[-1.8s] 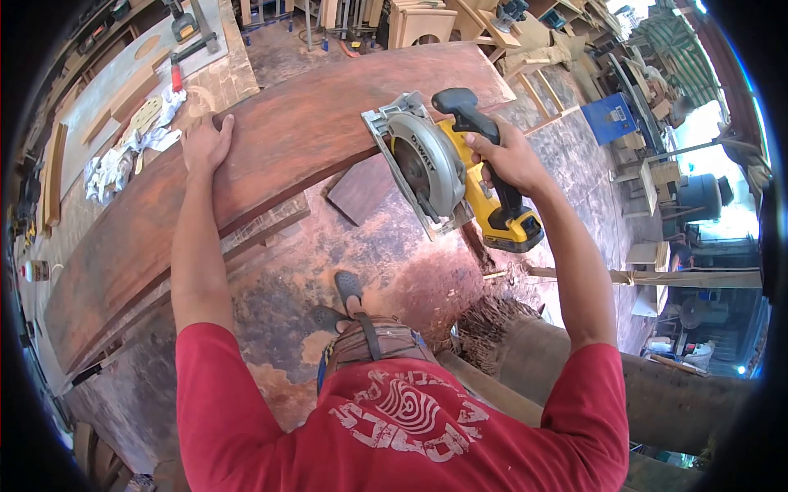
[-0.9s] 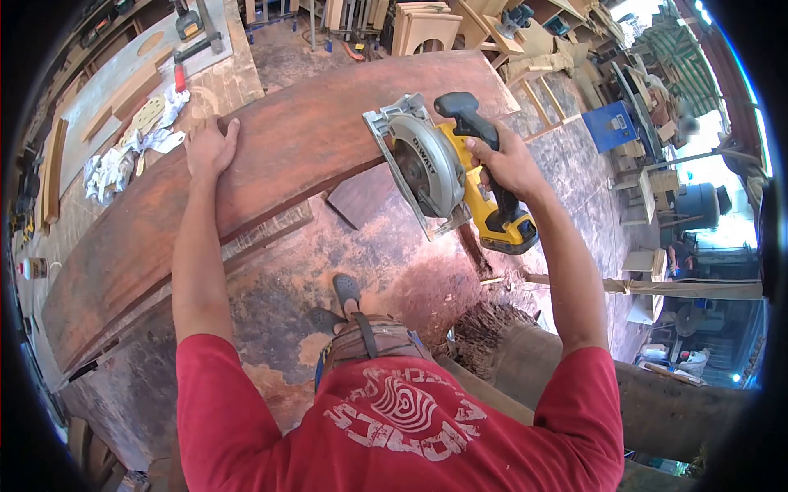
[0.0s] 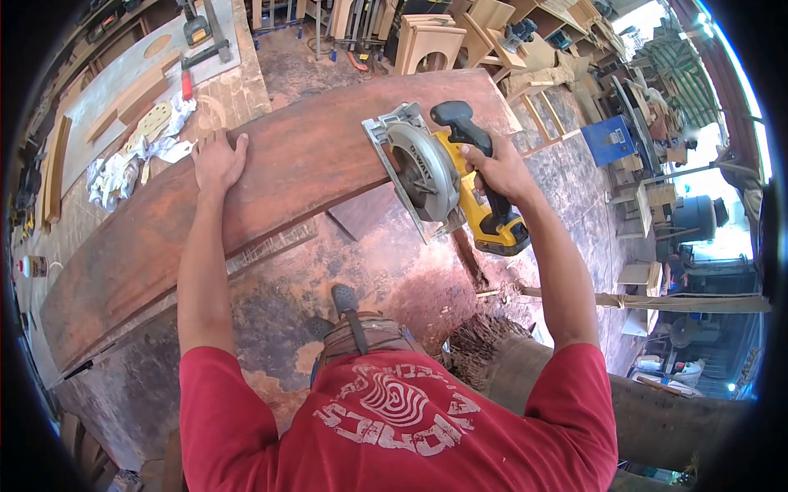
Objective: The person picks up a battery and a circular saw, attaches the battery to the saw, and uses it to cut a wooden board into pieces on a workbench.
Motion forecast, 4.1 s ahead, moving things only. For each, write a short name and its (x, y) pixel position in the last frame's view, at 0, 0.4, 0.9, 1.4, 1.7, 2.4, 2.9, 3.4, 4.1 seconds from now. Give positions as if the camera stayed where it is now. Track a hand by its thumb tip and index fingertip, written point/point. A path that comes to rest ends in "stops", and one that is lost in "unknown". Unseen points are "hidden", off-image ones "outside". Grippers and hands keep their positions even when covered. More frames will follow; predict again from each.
yellow cordless circular saw: (443, 178) (441, 172) (437, 162) (436, 156) (429, 150) (412, 122) (397, 101) (390, 86) (367, 35)
long reddish-brown wooden board: (256, 180) (256, 182) (258, 184) (255, 184) (253, 188) (248, 192) (247, 198) (249, 199) (244, 195)
right hand: (464, 149)/(471, 148) (461, 144)/(467, 141) (456, 134)/(463, 134) (451, 127)/(460, 126) (446, 121)/(454, 118) (426, 92)/(435, 91) (410, 70)/(423, 69) (399, 54)/(410, 59) (383, 10)/(399, 11)

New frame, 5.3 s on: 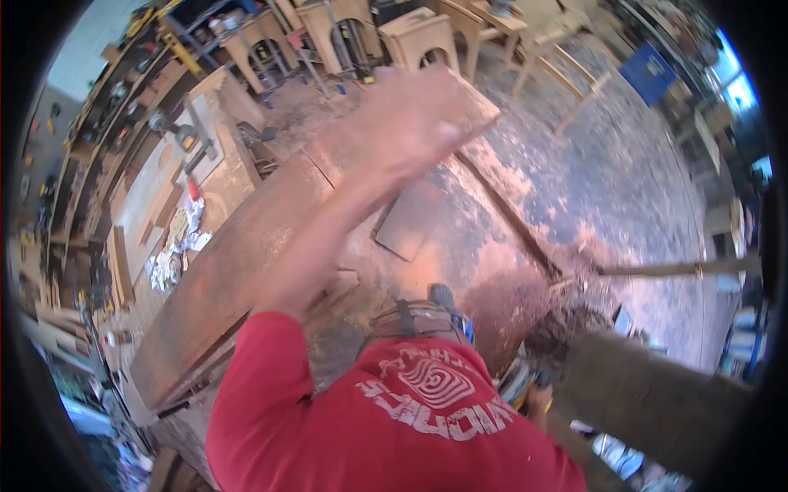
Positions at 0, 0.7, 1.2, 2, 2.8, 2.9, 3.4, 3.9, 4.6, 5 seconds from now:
yellow cordless circular saw: (522, 379) (536, 374) (510, 363) (447, 351) (426, 451) (428, 447) (421, 371) (435, 331) (386, 287) (387, 260)
long reddish-brown wooden board: (228, 264) (228, 264) (228, 264) (228, 264) (267, 288) (265, 290) (270, 260) (306, 229) (300, 228) (283, 227)
short reddish wooden offcut: (400, 129) (393, 236) stops
left hand: (443, 135)/(419, 84) (441, 290)/(443, 264) (274, 408)/(277, 408) (165, 436)/(168, 442) (145, 394)/(154, 400) (143, 394)/(153, 401) (149, 363)/(157, 372) (156, 362)/(163, 372) (157, 346)/(154, 357) (175, 322)/(163, 324)
right hand: (534, 382)/(543, 378) (537, 383)/(546, 380) (516, 359)/(530, 354) (449, 360)/(460, 348) (422, 455)/(427, 450) (423, 449)/(429, 444) (437, 368)/(448, 358) (454, 350)/(472, 315) (408, 281)/(426, 246) (389, 223)/(409, 211)

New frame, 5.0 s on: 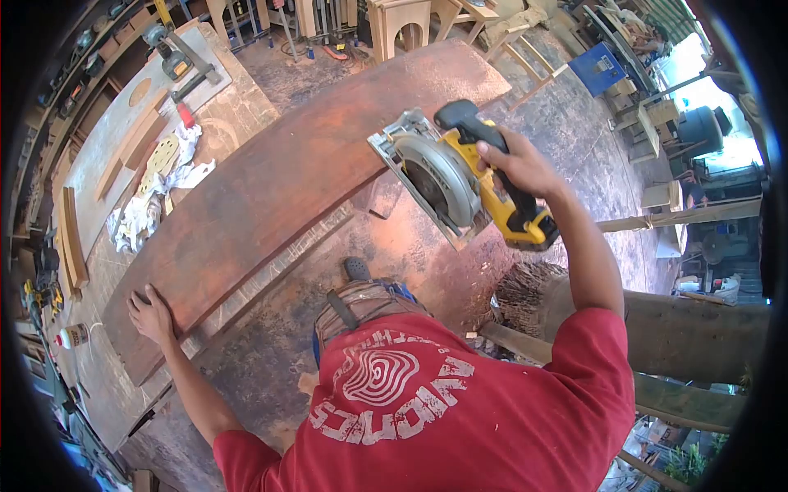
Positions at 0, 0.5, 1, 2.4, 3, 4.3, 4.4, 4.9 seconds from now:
long reddish-brown wooden board: (281, 175) (264, 174) (288, 165) hidden (278, 167) (289, 165) stops
right hand: (478, 147)/(478, 144) (467, 139)/(472, 140) (486, 186)/(489, 167) (479, 168)/(484, 160) (475, 157)/(479, 153) (473, 158)/(481, 147) (474, 159)/(480, 148) (485, 190)/(488, 170)

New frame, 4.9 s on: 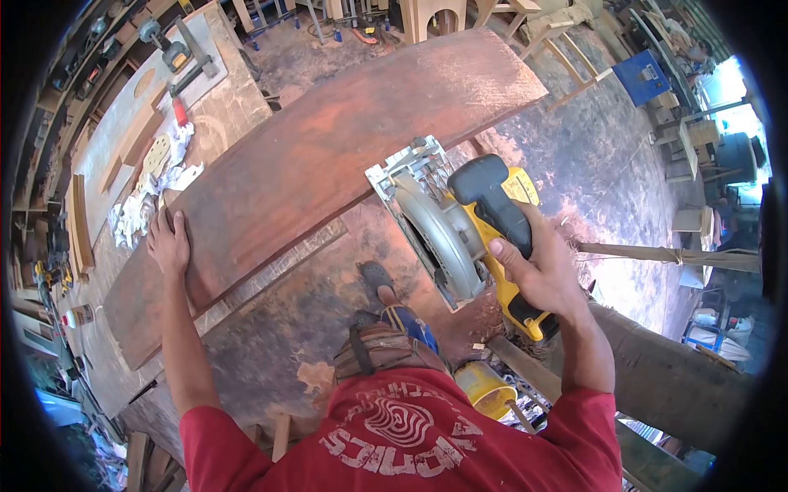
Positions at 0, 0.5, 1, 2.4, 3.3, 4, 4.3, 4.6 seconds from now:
yellow cordless circular saw: (458, 231) (455, 223) (447, 227) (448, 215) (456, 234) (455, 225) (450, 219) (447, 209)
long reddish-brown wooden board: (295, 166) (296, 167) hidden hidden (272, 181) (269, 188) (270, 195) (263, 195)
right hand: (494, 245)/(507, 210) (488, 229)/(503, 199) (479, 227)/(498, 200) (468, 173)/(481, 174) (474, 207)/(487, 189) (467, 194)/(483, 163) (464, 184)/(481, 171) (460, 170)/(478, 164)

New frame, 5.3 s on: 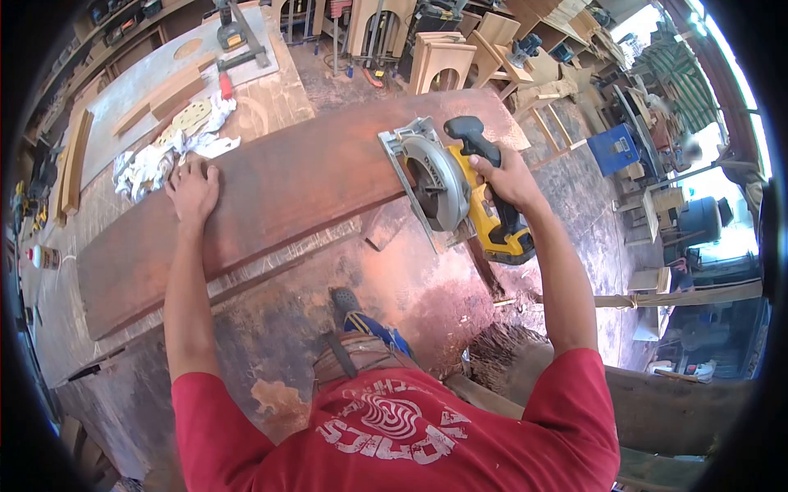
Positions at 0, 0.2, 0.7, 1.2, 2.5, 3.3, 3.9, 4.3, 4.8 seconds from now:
yellow cordless circular saw: (456, 187) (451, 181) (446, 174) (438, 160) (412, 114) (385, 69) (473, 130) (481, 366) (467, 387)
long reddish-brown wooden board: (289, 184) (293, 187) (299, 180) (290, 184) (252, 192) (244, 197) (249, 205) (242, 198) (240, 197)
left hand: (214, 167)/(197, 160) (234, 146)/(221, 156) (239, 143)/(228, 152) (238, 144)/(228, 153) (236, 143)/(228, 155) (236, 144)/(227, 157) (216, 149)/(209, 148) (105, 268)/(91, 280) (102, 265)/(100, 284)
right hand: (472, 158)/(481, 160) (470, 156)/(479, 158) (466, 151)/(474, 151) (458, 135)/(467, 139) (423, 83)/(431, 84) (388, 39)/(400, 44) (490, 124)/(516, 114) (493, 349)/(504, 350) (456, 440)/(458, 443)

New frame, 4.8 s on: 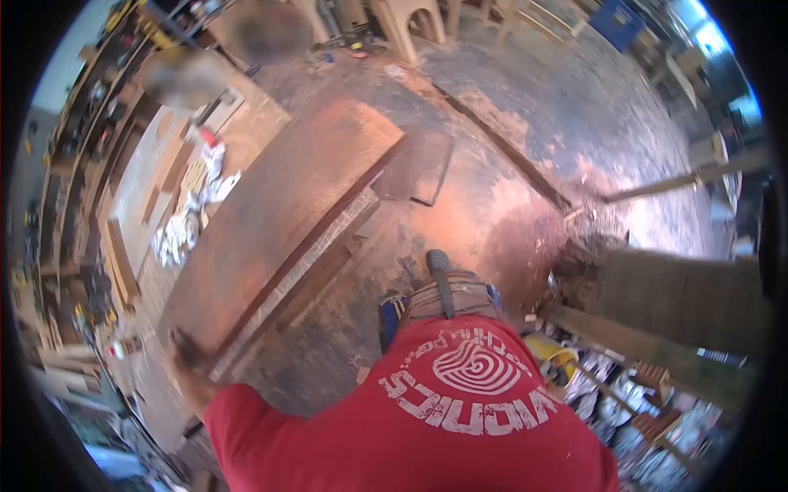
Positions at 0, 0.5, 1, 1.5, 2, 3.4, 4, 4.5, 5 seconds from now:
yellow cordless circular saw: (546, 319) (539, 341) (537, 270) (497, 183) (422, 189) (413, 192) (396, 169) (416, 205) (412, 200)
long reddish-brown wooden board: (273, 215) (279, 219) (305, 180) (320, 169) (303, 184) (311, 171) (327, 173) (304, 179) (294, 184)
left hand: (177, 329)/(182, 344) (175, 346)/(179, 362) (203, 298)/(199, 319) (212, 279)/(205, 300) (213, 280)/(208, 303) (213, 278)/(204, 296) (214, 281)/(207, 301) stops
right hand: (549, 377)/(554, 379) (549, 352)/(553, 348) (552, 265)/(558, 254) (532, 179)/(522, 148) (452, 175)/(444, 135) (421, 169)/(438, 159) (419, 168)/(439, 146) (418, 177)/(440, 164) (408, 158)/(427, 151)

